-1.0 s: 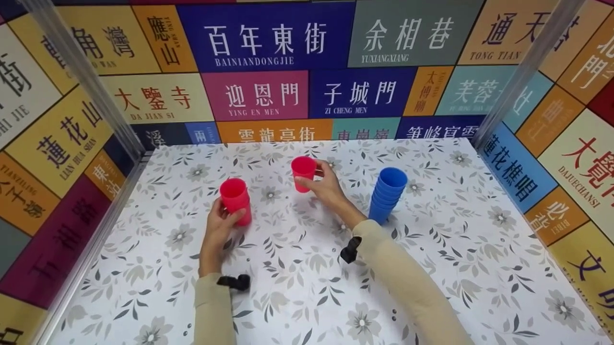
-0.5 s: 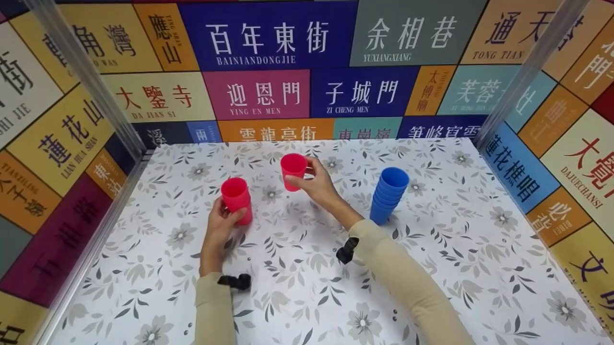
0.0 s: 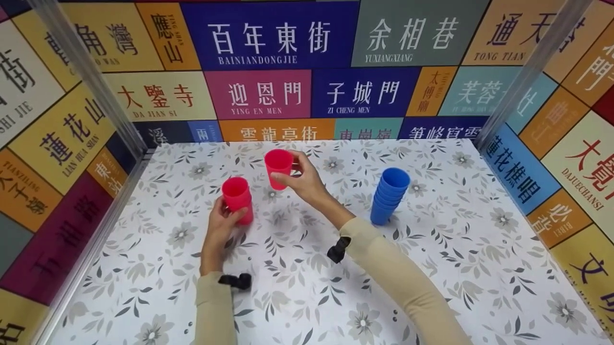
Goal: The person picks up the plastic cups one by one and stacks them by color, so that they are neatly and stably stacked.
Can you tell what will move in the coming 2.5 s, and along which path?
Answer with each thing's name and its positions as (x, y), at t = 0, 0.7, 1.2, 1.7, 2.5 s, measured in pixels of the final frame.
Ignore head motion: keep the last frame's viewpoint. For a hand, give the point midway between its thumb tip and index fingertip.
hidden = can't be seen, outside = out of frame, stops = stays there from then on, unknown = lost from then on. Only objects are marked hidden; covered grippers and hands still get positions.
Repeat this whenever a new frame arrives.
red plastic cup: (279, 169) (251, 163) (234, 166) (230, 174) (234, 189)
right hand: (285, 159) (257, 155) (239, 157) (236, 164) (246, 167)

